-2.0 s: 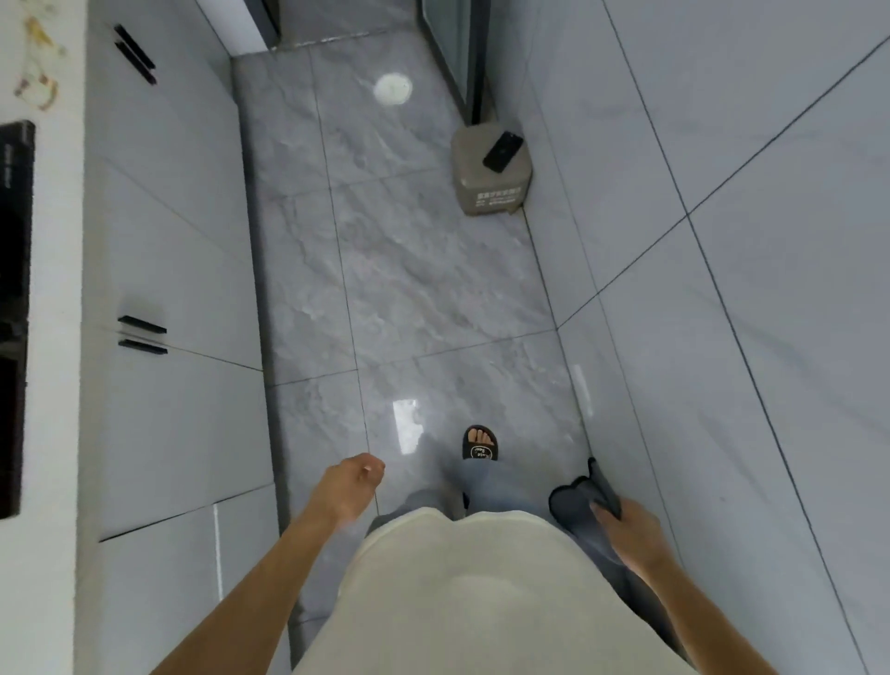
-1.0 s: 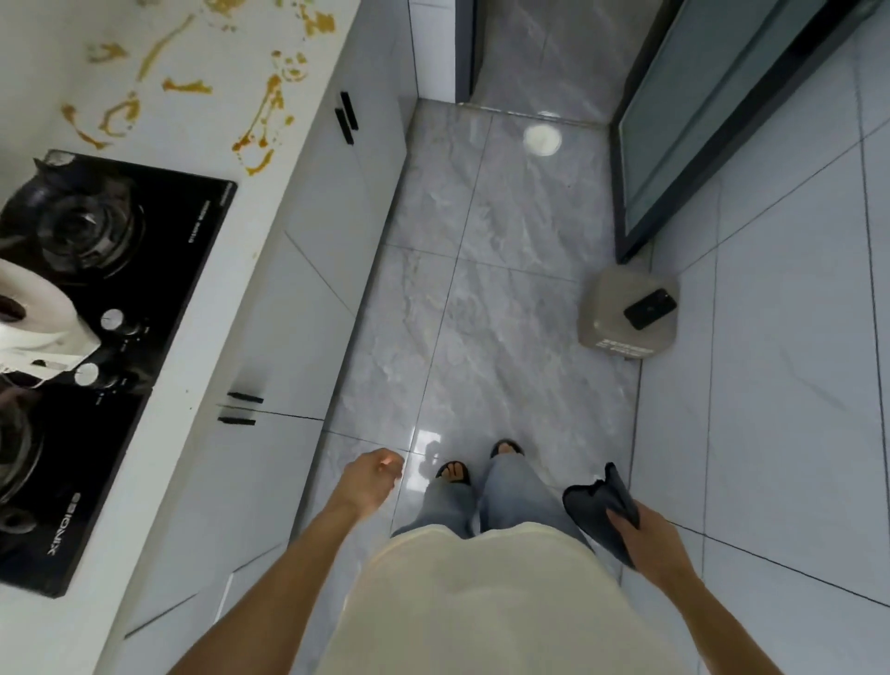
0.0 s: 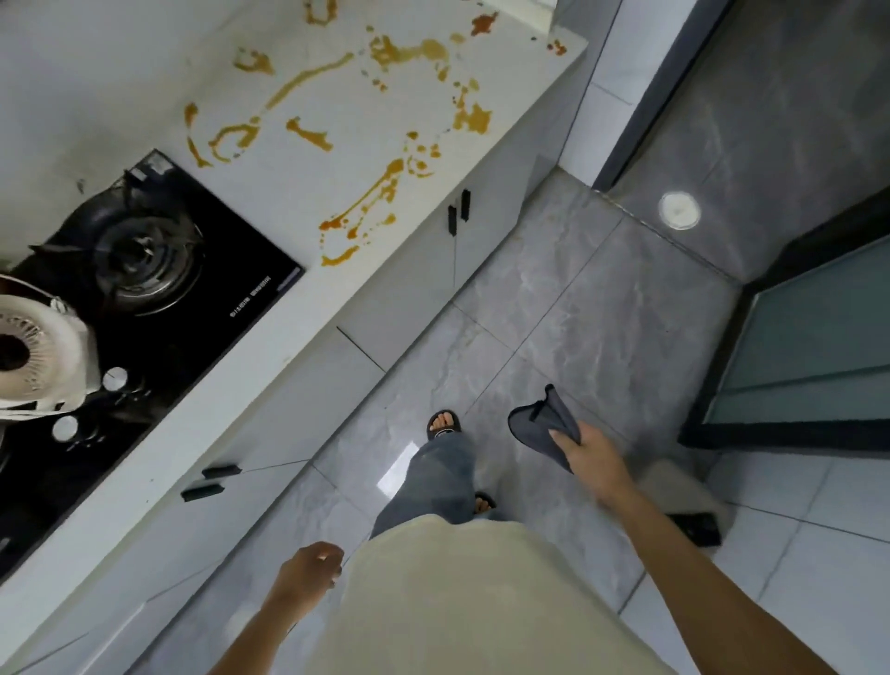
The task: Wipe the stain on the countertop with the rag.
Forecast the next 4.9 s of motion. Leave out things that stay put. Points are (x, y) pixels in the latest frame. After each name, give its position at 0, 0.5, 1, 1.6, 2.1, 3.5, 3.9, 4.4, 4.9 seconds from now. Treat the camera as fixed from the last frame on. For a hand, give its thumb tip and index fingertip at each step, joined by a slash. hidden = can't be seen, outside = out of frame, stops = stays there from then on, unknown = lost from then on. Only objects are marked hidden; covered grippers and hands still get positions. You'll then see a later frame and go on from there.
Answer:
dark gray rag: (542, 425) (557, 371) (479, 240) (333, 233) (354, 247) (403, 176) (418, 130) (453, 110) (455, 104)
left hand: (334, 561)/(341, 568) (370, 386)/(384, 389) (342, 343)/(352, 341) (325, 303)/(303, 292) (329, 301)/(305, 290) (335, 299)/(312, 288) (359, 227)/(339, 214) (360, 222)/(333, 215) (360, 222)/(331, 211)
right hand: (554, 433)/(552, 428) (571, 372)/(570, 374) (495, 244)/(489, 247) (358, 271)/(318, 247) (339, 271)/(319, 243) (383, 193)/(373, 168) (396, 139)/(395, 112) (432, 120)/(428, 96) (436, 117)/(430, 94)

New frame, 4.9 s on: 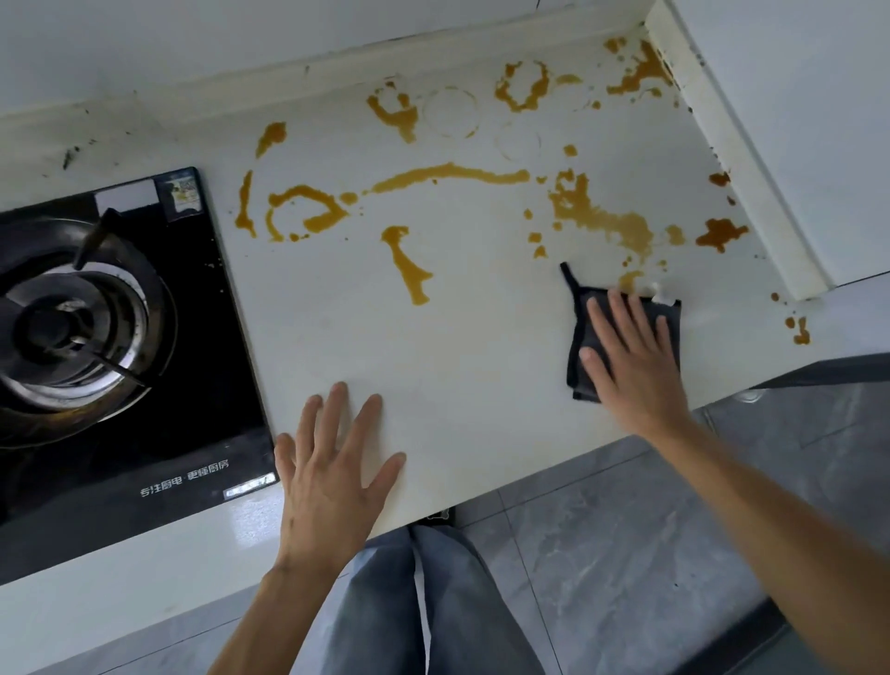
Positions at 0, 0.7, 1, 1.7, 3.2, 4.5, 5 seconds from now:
dark gray rag: (624, 348) (456, 325) (463, 289) (424, 315) (327, 220) (291, 158) (293, 228)
left hand: (397, 453)/(371, 402) (385, 441)/(352, 385) (384, 443)/(351, 387) (379, 443)/(350, 388) (380, 447)/(357, 404) (358, 412)/(340, 376) (359, 413)/(339, 373)
right hand: (588, 347)/(598, 303) (416, 335)/(419, 287) (425, 292)/(441, 246) (385, 322)/(400, 274) (285, 231)/(284, 186) (266, 132)/(272, 106) (273, 235)/(267, 213)

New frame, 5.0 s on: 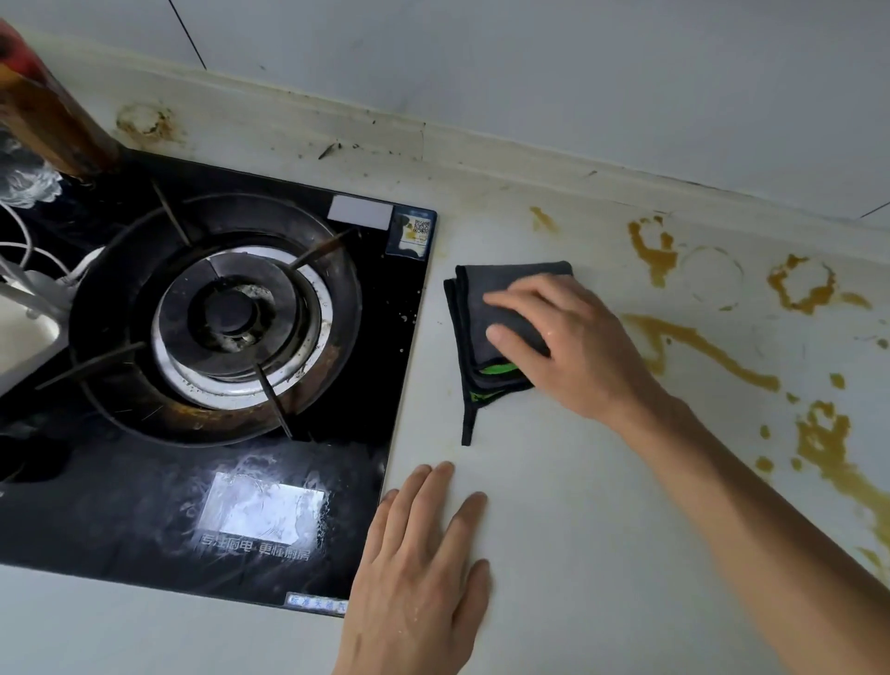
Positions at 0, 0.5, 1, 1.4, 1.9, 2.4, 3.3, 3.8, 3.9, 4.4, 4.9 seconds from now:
dark gray rag: (517, 328) (500, 259) (505, 263) (618, 265) (643, 256) (677, 361) (671, 339) (759, 287) (790, 316) (791, 290) (826, 317)
left hand: (479, 577)/(474, 507) (502, 554)/(483, 471) (502, 549)/(482, 466) (500, 550)/(481, 471) (556, 394)/(540, 343) (555, 396)/(538, 336) (556, 399)/(543, 340) stops
right hand: (497, 329)/(494, 297) (447, 261)/(459, 212) (455, 262)/(465, 213) (575, 250)/(603, 214) (599, 245)/(619, 206) (629, 352)/(646, 303) (630, 331)/(649, 286) (720, 271)/(746, 239) (749, 296)/(781, 269) (753, 277)/(773, 241) (777, 302)/(800, 265)

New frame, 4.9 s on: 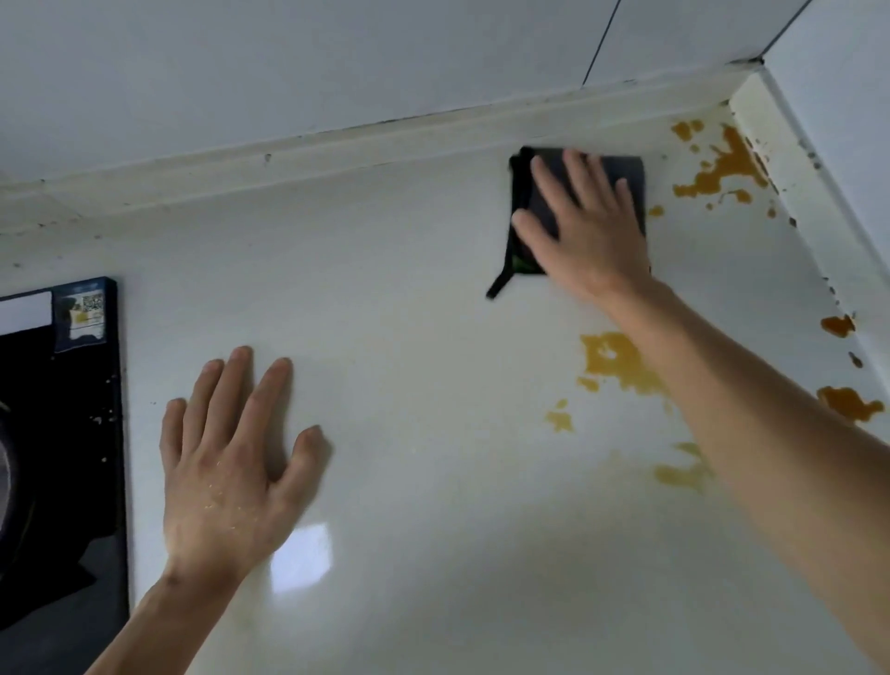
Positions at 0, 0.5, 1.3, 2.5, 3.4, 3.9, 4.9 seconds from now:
dark gray rag: (580, 212) (591, 315) (586, 467) (688, 447) (674, 443) (773, 441) (702, 493)
left hand: (308, 431)/(277, 365) (307, 431)/(274, 364) (419, 435)/(404, 371) (506, 459)/(491, 391) (506, 456)/(490, 392) (509, 464)/(493, 395) (512, 464)/(496, 394)
right hand: (523, 218)/(540, 164) (534, 321)/(553, 259) (526, 476)/(543, 400) (634, 468)/(641, 395) (705, 420)/(690, 423) outside (663, 465)/(724, 498)

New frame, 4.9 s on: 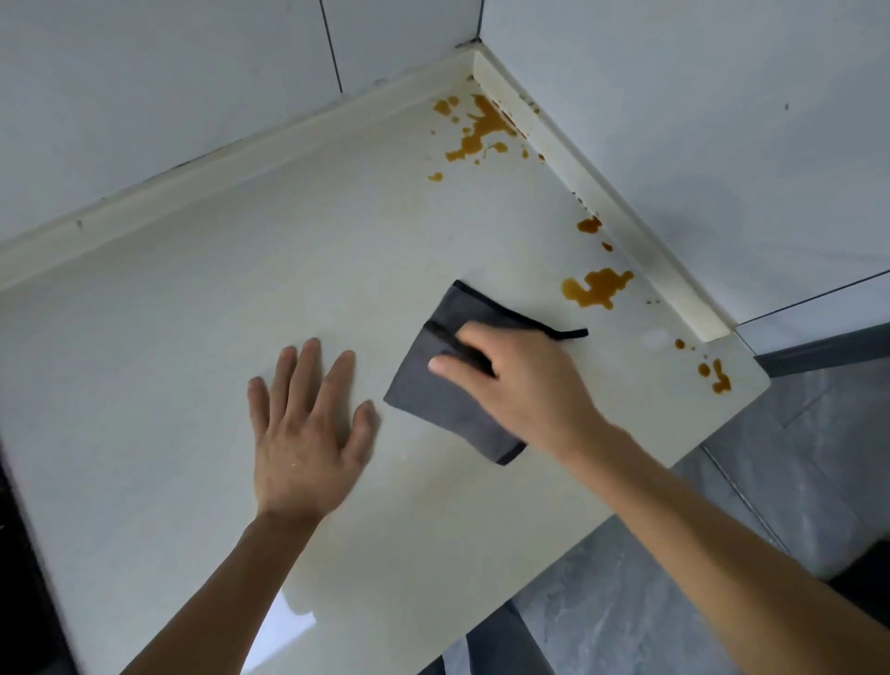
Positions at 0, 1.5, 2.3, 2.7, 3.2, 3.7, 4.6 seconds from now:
dark gray rag: (470, 370) (392, 240) (454, 125) (472, 157) (509, 187) (464, 128) (548, 270)
left hand: (363, 406)/(340, 358) (362, 401)/(344, 359) (416, 322)/(398, 284) (418, 320)/(398, 280) (414, 323)/(394, 282) (416, 321)/(397, 281) (418, 316)/(398, 275)
right hand: (436, 360)/(488, 369) (369, 247)/(361, 211) (435, 133)/(438, 97) (445, 159)/(463, 119) (483, 187)/(508, 147) (445, 135)/(455, 93) (522, 272)/(542, 226)

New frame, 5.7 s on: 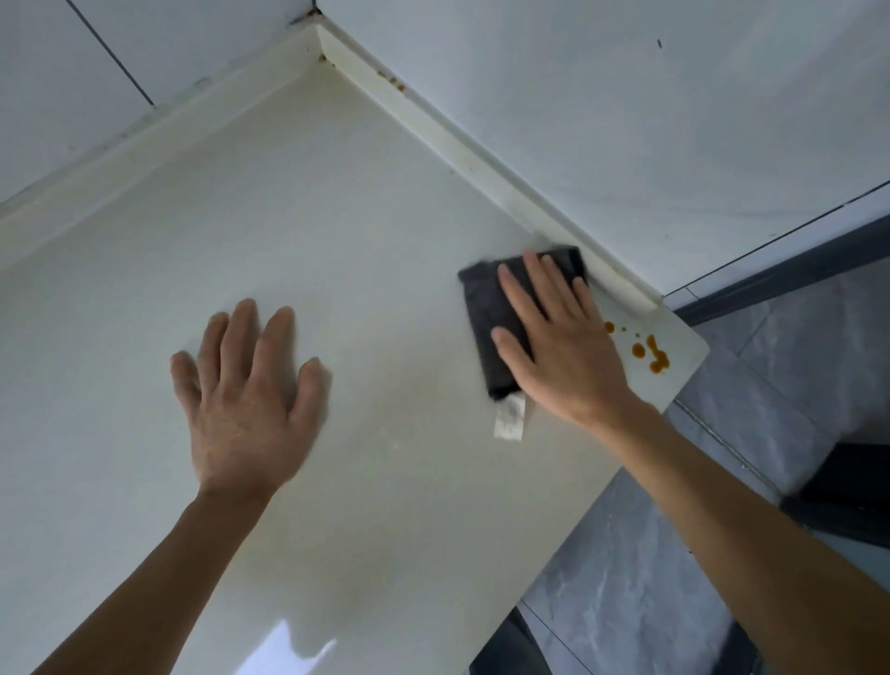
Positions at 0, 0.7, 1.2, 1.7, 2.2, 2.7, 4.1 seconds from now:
dark gray rag: (528, 320) (505, 357) (520, 352) (517, 377) (580, 389) (630, 383) (562, 413)
left hand: (305, 365)/(276, 317) (304, 365)/(277, 320) (331, 368)/(302, 329) (420, 415)/(388, 362) (423, 415)/(389, 363) (425, 418)/(392, 363) (415, 420)/(395, 368)
right hand: (504, 328)/(513, 269) (519, 326)/(555, 290) (540, 299)/(571, 309) (550, 450)/(526, 441) (541, 405)/(548, 345) (585, 375)/(612, 323) (519, 424)/(525, 359)

